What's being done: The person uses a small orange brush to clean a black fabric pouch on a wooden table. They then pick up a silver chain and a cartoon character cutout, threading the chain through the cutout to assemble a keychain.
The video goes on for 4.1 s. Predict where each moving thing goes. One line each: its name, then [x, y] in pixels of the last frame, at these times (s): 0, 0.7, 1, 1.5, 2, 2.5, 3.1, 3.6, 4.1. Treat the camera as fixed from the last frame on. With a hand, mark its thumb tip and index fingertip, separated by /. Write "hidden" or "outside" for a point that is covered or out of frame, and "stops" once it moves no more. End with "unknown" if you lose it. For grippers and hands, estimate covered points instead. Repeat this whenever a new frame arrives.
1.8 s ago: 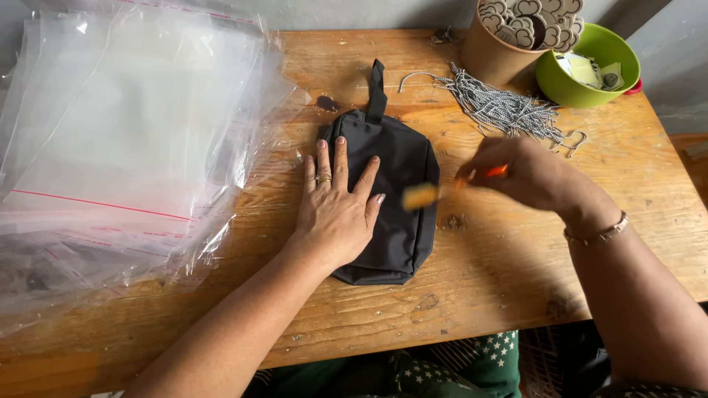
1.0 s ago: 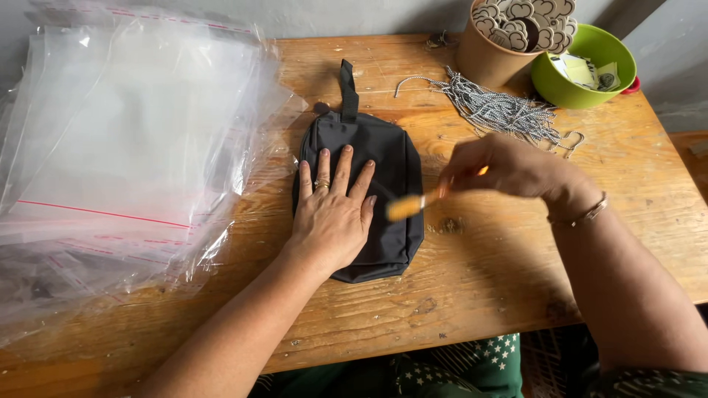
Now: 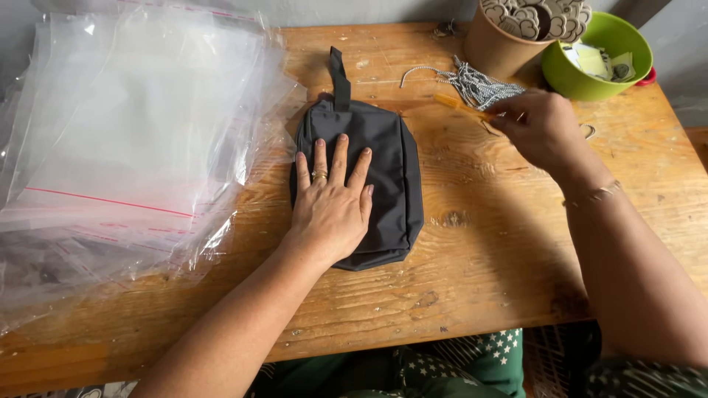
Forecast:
orange toothbrush: [478, 115] [422, 154] [460, 217] [451, 216] [429, 176] [427, 177] [455, 107] [428, 120] [453, 84]
left hand: [369, 189]/[366, 152] [403, 149]/[382, 120] [392, 147]/[380, 118] [395, 132]/[382, 117] [393, 126]/[369, 101] [389, 127]/[367, 100] [403, 172]/[404, 145] [404, 180]/[390, 165] [408, 179]/[383, 156]
right hand: [490, 123]/[490, 110] [430, 164]/[418, 144] [491, 236]/[455, 215] [481, 235]/[452, 222] [447, 195]/[428, 181] [443, 184]/[416, 179] [476, 124]/[462, 103] [444, 121]/[430, 110] [466, 92]/[446, 78]

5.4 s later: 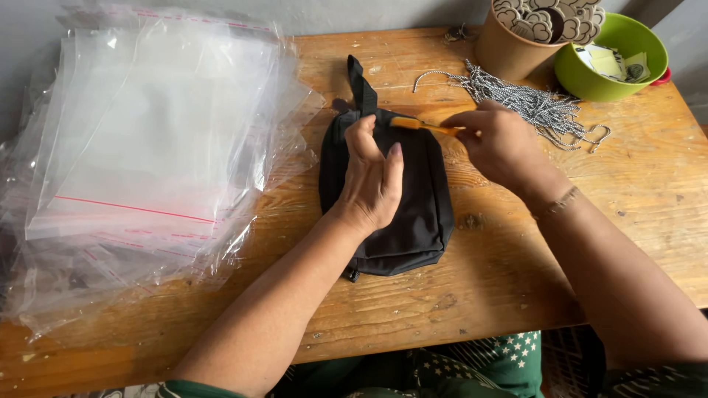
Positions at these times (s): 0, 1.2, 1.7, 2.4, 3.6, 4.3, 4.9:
black fabric pouch: [386, 192] [386, 191] [385, 189] [400, 201] [440, 183] [438, 176] [439, 173]
orange toothbrush: [444, 129] [509, 200] [489, 223] [537, 128] [472, 116] [458, 124] [459, 134]
left hand: [393, 147]/[374, 116] [402, 142]/[395, 132] [404, 145]/[393, 135] [440, 206]/[420, 174] [447, 244]/[458, 203] [447, 240]/[459, 198] [449, 241]/[460, 195]
right hand: [458, 134]/[447, 125] [536, 193]/[511, 191] [508, 219]/[487, 217] [555, 135]/[541, 119] [491, 123]/[480, 115] [470, 125]/[466, 120] [477, 137]/[467, 131]

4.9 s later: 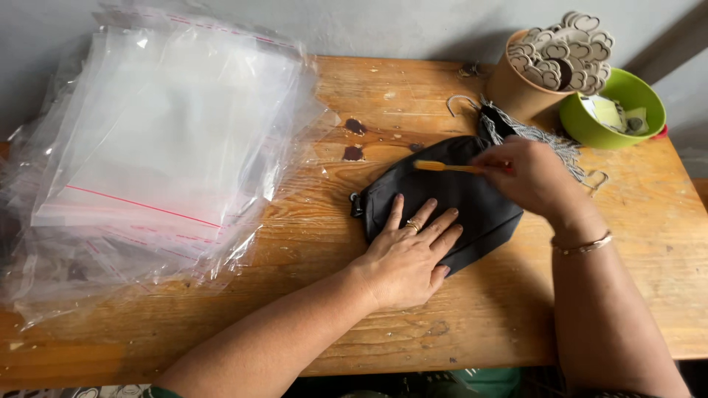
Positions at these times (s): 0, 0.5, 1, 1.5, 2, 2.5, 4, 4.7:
black fabric pouch: [442, 203] [427, 208] [430, 214] [439, 155] [411, 194] [410, 195] [402, 192] [400, 193]
orange toothbrush: [465, 168] [487, 147] [504, 132] [533, 104] [463, 165] [494, 141] [500, 177] [501, 206]
left hand: [447, 270]/[460, 227] [442, 244]/[427, 243] [400, 197]/[368, 178] [423, 182]/[431, 190] [430, 244]/[404, 200] [417, 263]/[410, 226] [409, 248]/[400, 253] [409, 259]/[396, 261]
right hand: [481, 172]/[472, 166] [478, 172]/[496, 134] [487, 173]/[499, 152] [510, 146]/[519, 122] [487, 173]/[473, 162] [511, 146]/[502, 139] [522, 186]/[516, 175] [527, 215]/[507, 211]

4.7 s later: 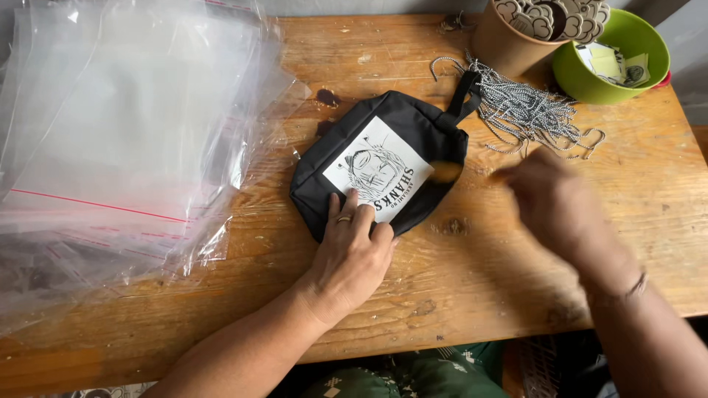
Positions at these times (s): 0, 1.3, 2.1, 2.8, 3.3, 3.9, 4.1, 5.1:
black fabric pouch: [378, 168] [378, 171] [400, 188] [397, 185] [404, 207] [417, 215] [425, 239] [412, 233]
orange toothbrush: [487, 175] [416, 120] [427, 127] [482, 168] [479, 109] [519, 181] [453, 185] [465, 213]
left hand: [391, 236]/[377, 241] [385, 232]/[387, 225] [412, 253]/[404, 223] [404, 252]/[376, 187] [407, 244]/[386, 198] [429, 263]/[417, 211] [434, 262]/[426, 226] [438, 267]/[409, 211]
right hand: [514, 182]/[493, 180] [438, 132]/[426, 118] [433, 141]/[449, 102] [495, 169]/[491, 165] [494, 121]/[483, 104] [566, 193]/[531, 179] [482, 200]/[457, 179] [498, 243]/[466, 211]

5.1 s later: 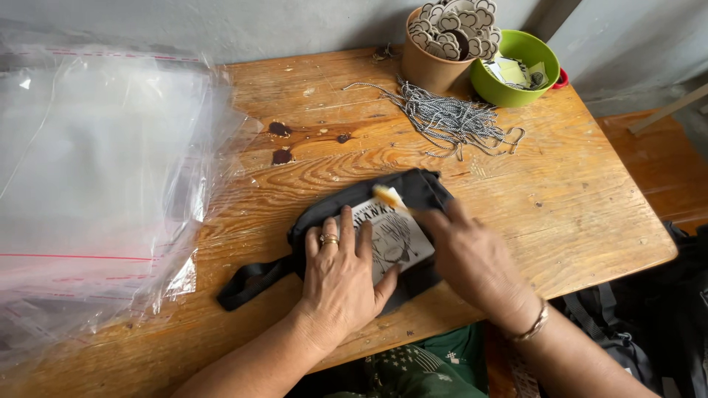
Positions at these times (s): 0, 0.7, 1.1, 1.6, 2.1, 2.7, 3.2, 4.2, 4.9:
black fabric pouch: [373, 241] [345, 228] [344, 229] [345, 232] [342, 235] stops
orange toothbrush: [416, 216] [391, 189] [424, 164] [430, 170] [442, 185] stops
silver ball chain: hidden hidden hidden hidden hidden [426, 124] [441, 100] [440, 97] [446, 100]
left hand: [399, 267]/[366, 221] [385, 256]/[349, 211] [368, 244]/[339, 213] [406, 197]/[389, 158] [398, 198]/[390, 164] [425, 121]/[419, 119] [429, 108]/[430, 106] [431, 89]/[429, 94] [451, 99]/[447, 99]
right hand: [449, 237]/[417, 214] [425, 210]/[383, 180] [432, 180]/[428, 166] [437, 179]/[438, 177] [418, 138]/[412, 134] [433, 127]/[428, 125] [452, 96]/[453, 92] [452, 105]/[450, 98] [448, 108]/[453, 95]

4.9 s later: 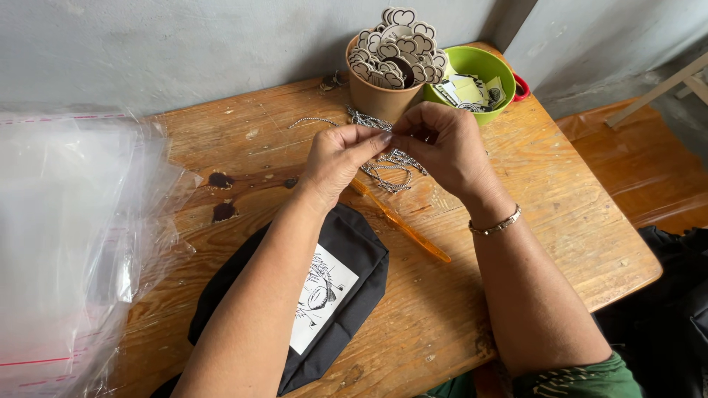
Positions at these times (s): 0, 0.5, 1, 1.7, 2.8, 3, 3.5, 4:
silver ball chain: [391, 136] [393, 139] [382, 137] [386, 161] [390, 134] [389, 138] [380, 142] [380, 133]
left hand: [395, 136]/[392, 134] [394, 139]/[393, 137] [353, 144]/[353, 135] [374, 163]/[381, 152] [362, 127]/[360, 128] [367, 137]/[372, 144] [373, 142]/[375, 140] [373, 113]/[360, 130]
right hand: [393, 145]/[396, 131] [384, 147]/[387, 128] [403, 141]/[399, 130] [397, 161]/[395, 155] [425, 149]/[419, 139] [411, 152]/[404, 137] [385, 150]/[382, 146] [386, 138]/[394, 141]

